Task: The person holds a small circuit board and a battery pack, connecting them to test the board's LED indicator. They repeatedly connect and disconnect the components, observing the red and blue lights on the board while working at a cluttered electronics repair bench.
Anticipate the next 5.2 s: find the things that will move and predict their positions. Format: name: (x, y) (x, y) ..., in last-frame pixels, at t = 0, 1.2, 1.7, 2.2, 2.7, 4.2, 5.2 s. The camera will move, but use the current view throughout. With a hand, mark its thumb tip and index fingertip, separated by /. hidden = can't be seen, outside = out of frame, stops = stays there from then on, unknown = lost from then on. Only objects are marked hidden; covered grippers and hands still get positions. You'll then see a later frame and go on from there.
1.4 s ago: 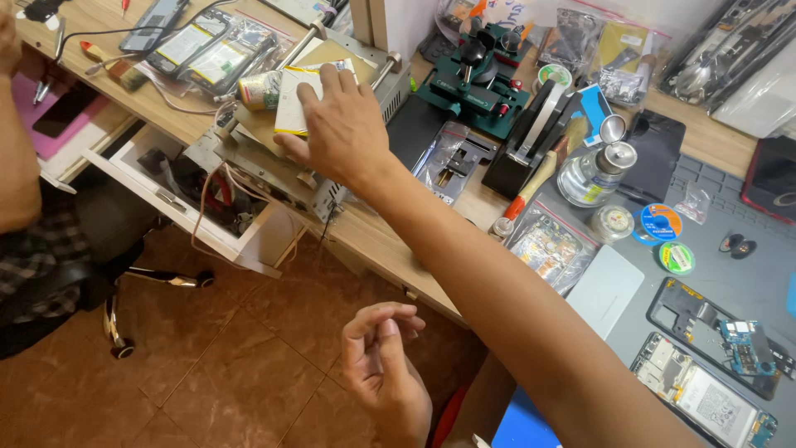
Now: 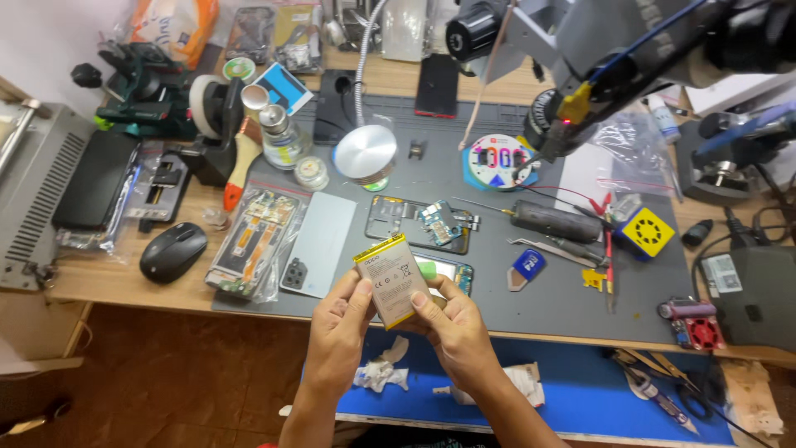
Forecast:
silver phone battery with yellow edges and green tab: (394, 281) (462, 274) (449, 272) (552, 292) (668, 302) outside (795, 336)
small LED circuit board with grey plug and cable: hidden hidden hidden (728, 135) (728, 135) outside outside
left hand: (368, 283)/(386, 258) (455, 285)/(460, 247) (441, 287)/(441, 254) (528, 295)/(548, 271) (729, 190)/(708, 136) outside outside
right hand: (417, 295)/(408, 279) (478, 295)/(467, 280) (467, 289)/(453, 277) (540, 301)/(550, 281) (696, 308)/(701, 275) outside outside

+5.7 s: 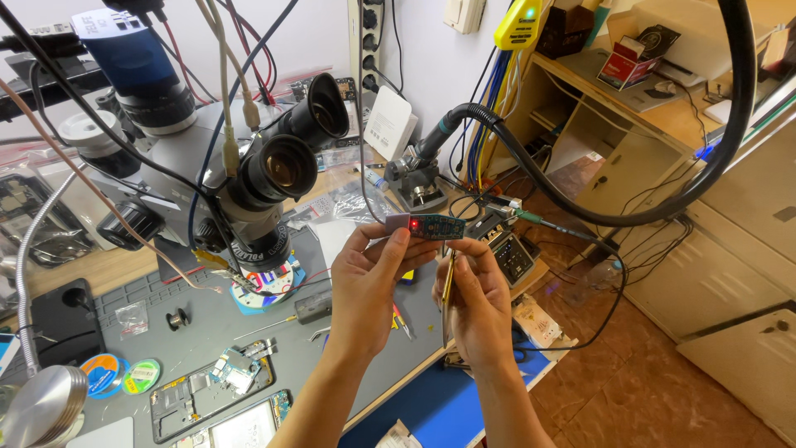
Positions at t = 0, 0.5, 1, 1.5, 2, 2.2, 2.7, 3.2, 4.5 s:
silver phone battery with yellow edges and green tab: (446, 296) (456, 304) (390, 310) (423, 289) (436, 293) (455, 306) (442, 315) (437, 316) (396, 305)
small LED circuit board with grey plug and cable: (435, 228) (415, 258) (360, 285) (400, 211) (400, 250) (390, 256) (381, 265) (380, 266) (363, 267)
left hand: (409, 233)/(407, 220) (367, 257)/(383, 233) (339, 289)/(329, 269) (365, 264)/(354, 227) (406, 271)/(413, 240) (391, 277)/(395, 243) (375, 295)/(386, 265) (369, 295)/(386, 267) (362, 287)/(365, 271)
right hand: (461, 260)/(452, 240) (463, 254)/(445, 254) (385, 267)/(376, 255) (423, 255)/(419, 227) (443, 286)/(436, 264) (467, 307)/(435, 262) (464, 298)/(410, 282) (453, 301)/(404, 281) (393, 325)/(382, 278)

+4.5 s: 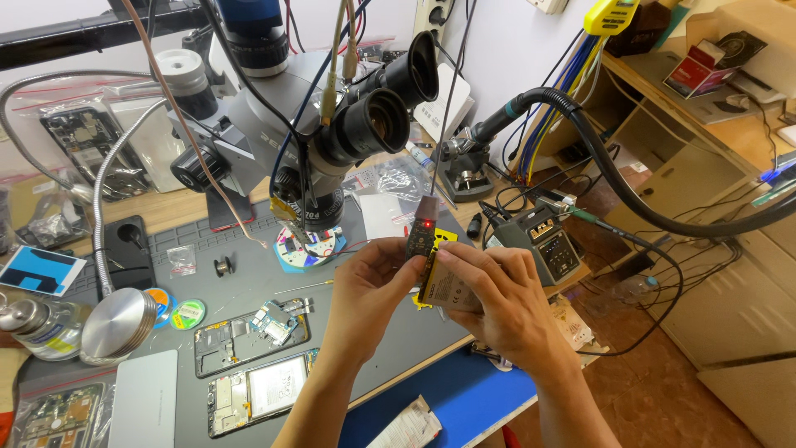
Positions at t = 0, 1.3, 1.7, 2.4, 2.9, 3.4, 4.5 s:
silver phone battery with yellow edges and green tab: (450, 284) (439, 289) (405, 295) (386, 295) (378, 295) (365, 290) (343, 331)
small LED circuit board with grey plug and cable: (420, 241) (418, 235) (395, 229) (392, 234) (390, 236) (388, 239) (388, 263)
left hand: (419, 260)/(422, 245) (420, 272)/(436, 270) (396, 267)/(416, 247) (389, 266)/(399, 247) (382, 263)/(390, 250) (378, 265)/(385, 265) (355, 303)/(359, 271)
right hand: (441, 303)/(443, 254) (433, 329)/(454, 250) (433, 219)/(395, 190) (435, 236)/(420, 209) (435, 241)/(423, 216) (430, 246)/(420, 220) (383, 298)/(333, 268)

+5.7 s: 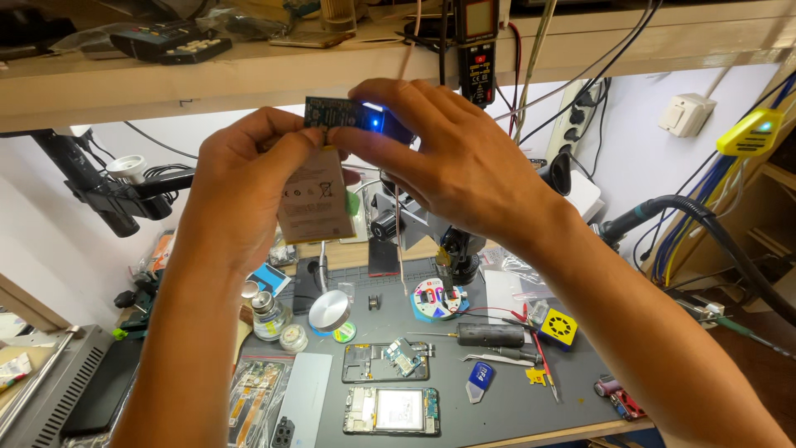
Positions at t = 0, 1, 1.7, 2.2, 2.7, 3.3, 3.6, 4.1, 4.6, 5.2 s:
silver phone battery with yellow edges and green tab: (312, 194) (384, 217) (308, 115) (270, 18) (278, 29) (304, 36) hidden hidden hidden (288, 28)
small LED circuit board with grey plug and cable: (342, 116) (414, 138) (349, 50) (316, 5) (329, 33) (336, 31) (342, 28) (339, 27) (334, 41) (343, 35)
left hand: (319, 134)/(322, 136) (368, 181)/(371, 147) (332, 121)/(330, 94) (290, 36)/(296, 17) (301, 33)/(309, 38) (314, 44)/(315, 41) (314, 42)/(314, 50) (345, 75)/(332, 36) (339, 76)/(320, 49) (304, 42)/(297, 42)
right hand: (376, 139)/(339, 131) (431, 128)/(401, 142) (387, 87)/(381, 88) (350, 21)/(323, 2) (349, 35)/(339, 32) (357, 27)/(353, 46) (358, 28)/(367, 48) (359, 29)/(353, 41) (335, 32)/(337, 33) (353, 38)/(354, 42)

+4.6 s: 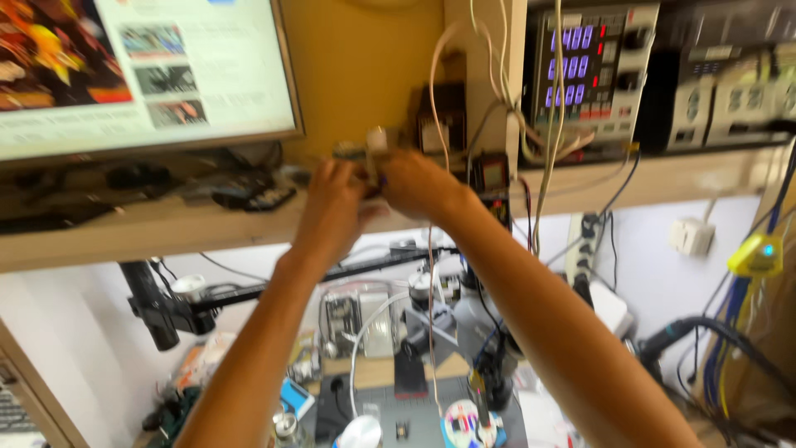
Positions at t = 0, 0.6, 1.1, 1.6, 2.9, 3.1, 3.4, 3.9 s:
worn phone battery with amber edges: hidden hidden (320, 161) (332, 161) outside outside (567, 443) (550, 274)
left hand: (380, 213)/(366, 193) (357, 193)/(352, 192) (299, 151)/(296, 148) (298, 138)/(294, 140) (487, 409)/(476, 384) (511, 384)/(489, 352) (518, 349)/(504, 331) (468, 336)/(470, 332)
right hand: (378, 181)/(378, 181) (392, 185)/(392, 186) (393, 186)/(392, 187) (395, 183)/(398, 191) outside outside/(541, 445) (563, 438)/(548, 417) (548, 267)/(541, 268)

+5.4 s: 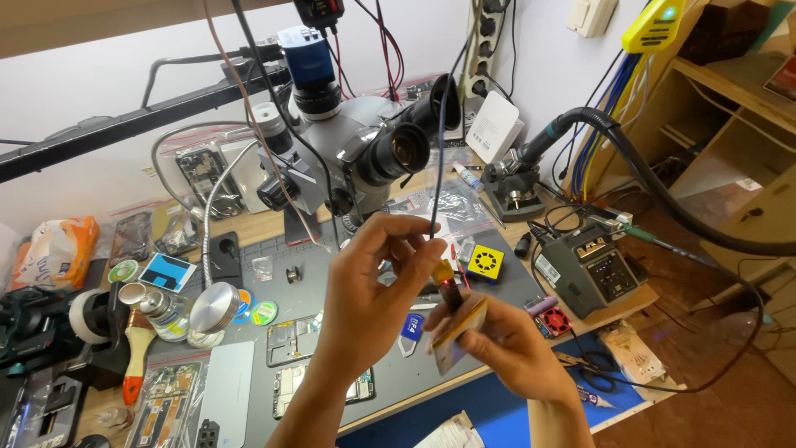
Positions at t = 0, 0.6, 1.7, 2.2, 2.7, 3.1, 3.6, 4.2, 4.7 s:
worn phone battery with amber edges: (459, 336) (540, 312) (479, 318) (498, 315) (502, 344) (472, 347) (481, 322) (469, 318) (471, 295)
narrow LED circuit board with yellow plug and blue cable: (449, 292) (520, 250) (496, 249) (493, 243) (484, 235) (478, 247) (478, 247) (498, 240) (500, 243)
left hand: (437, 249)/(435, 235) (483, 237)/(494, 235) (459, 252)/(479, 236) (453, 248)/(474, 237) (454, 245)/(454, 239) (464, 252)/(451, 243) (465, 248)/(453, 241) (464, 243)/(489, 232) (462, 250)/(489, 235)
right hand: (469, 336)/(440, 324) (547, 305)/(542, 294) (494, 262)/(496, 256) (509, 250)/(524, 250) (516, 281)/(483, 321) (468, 315)/(453, 309) (511, 307)/(475, 293) (485, 291)/(474, 274) (493, 271)/(487, 260)

